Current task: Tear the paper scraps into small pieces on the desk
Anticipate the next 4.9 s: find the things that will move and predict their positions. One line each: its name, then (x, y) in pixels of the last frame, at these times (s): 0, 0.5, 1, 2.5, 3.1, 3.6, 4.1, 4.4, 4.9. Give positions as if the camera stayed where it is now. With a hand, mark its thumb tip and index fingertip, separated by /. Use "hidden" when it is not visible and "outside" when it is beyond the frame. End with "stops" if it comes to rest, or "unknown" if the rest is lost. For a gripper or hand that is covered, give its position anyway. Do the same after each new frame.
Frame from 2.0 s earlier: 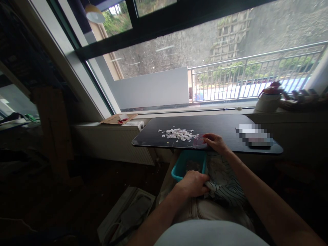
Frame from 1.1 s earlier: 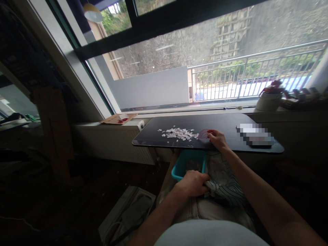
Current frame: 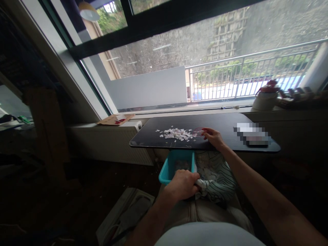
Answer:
striped plastic bag: (215, 176) (214, 175) (215, 177) (219, 184) (214, 175) stops
left hand: (198, 187)/(196, 184) (203, 196)/(197, 188) (207, 196)/(196, 191) (210, 202)/(199, 196) (205, 191)/(195, 188) stops
right hand: (203, 133)/(201, 130) (204, 134)/(201, 130) (205, 134)/(202, 131) (203, 136)/(200, 134) (207, 132)/(205, 130) (204, 134)/(203, 132) (205, 136)/(202, 135) (207, 134)/(204, 133) (206, 136)/(203, 137)

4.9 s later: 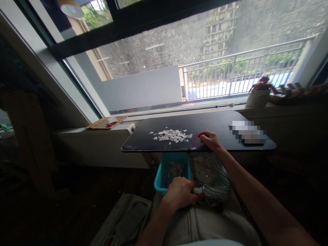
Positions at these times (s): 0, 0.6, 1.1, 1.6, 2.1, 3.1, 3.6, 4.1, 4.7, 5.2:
translucent pink protractor: (196, 141) (198, 139) (193, 136) (194, 136) (192, 135) (186, 142) (184, 142) (185, 145) (196, 133) (196, 133)
right hand: (201, 137)/(198, 138) (203, 135)/(199, 137) (199, 135)/(195, 133) (199, 136)/(196, 134) (197, 134)/(194, 131) (191, 141)/(188, 139) (188, 143)/(185, 141) (190, 145)/(187, 143) (201, 132)/(199, 130) (202, 132)/(199, 131)

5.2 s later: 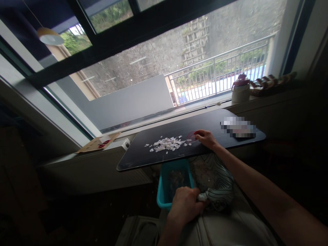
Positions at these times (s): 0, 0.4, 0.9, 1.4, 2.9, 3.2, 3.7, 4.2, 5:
translucent pink protractor: (191, 137) (190, 138) (190, 139) (194, 137) (197, 135) (197, 137) (193, 138) (197, 147) (195, 149)
right hand: (196, 136)/(193, 135) (195, 137)/(192, 136) (195, 138)/(192, 136) (198, 134)/(196, 134) (201, 132)/(199, 132) (200, 133)/(198, 135) (198, 136)/(196, 137) (203, 145)/(202, 145) (201, 148)/(199, 148)

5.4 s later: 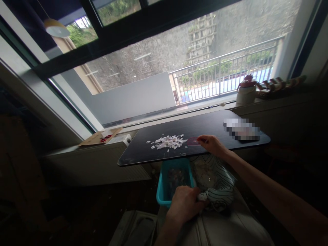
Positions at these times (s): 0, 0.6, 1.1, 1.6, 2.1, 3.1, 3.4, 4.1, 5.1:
translucent pink protractor: (193, 141) (183, 151) (183, 151) (190, 137) (188, 137) (190, 135) (191, 136) (189, 137) (187, 139)
right hand: (199, 142)/(197, 142) (188, 150)/(185, 150) (187, 150)/(184, 151) (195, 137)/(192, 136) (191, 136)/(190, 136) (194, 135)/(192, 134) (194, 135)/(193, 134) (194, 137)/(192, 135) (191, 139)/(188, 137)

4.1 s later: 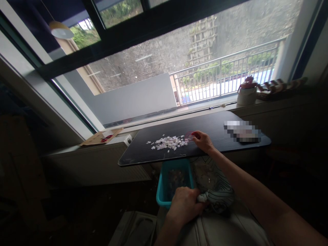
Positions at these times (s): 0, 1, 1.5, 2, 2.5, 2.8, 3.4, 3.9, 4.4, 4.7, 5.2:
translucent pink protractor: (190, 137) (187, 140) (191, 138) (189, 141) (189, 140) (189, 140) (189, 141) (197, 144) (190, 144) (197, 144) (201, 146)
right hand: (194, 137)/(192, 135) (191, 140)/(189, 138) (195, 137)/(192, 136) (194, 138)/(192, 138) (193, 139)/(191, 137) (193, 138)/(191, 138) (193, 141)/(191, 140) (203, 143)/(201, 143) (196, 145)/(194, 144) (202, 143)/(200, 143) (206, 144)/(203, 144)

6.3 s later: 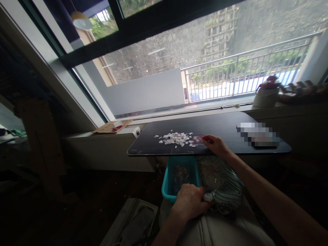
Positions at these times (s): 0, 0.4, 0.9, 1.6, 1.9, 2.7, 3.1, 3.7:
translucent pink protractor: (199, 141) (201, 140) (204, 139) (200, 141) (199, 143) (205, 144) (205, 145) (199, 142)
right hand: (204, 141)/(203, 139) (205, 141)/(204, 139) (208, 139)/(206, 138) (205, 141)/(203, 140) (204, 143)/(202, 142) (210, 142)/(207, 142) (211, 143)/(208, 145) (205, 141)/(203, 141)

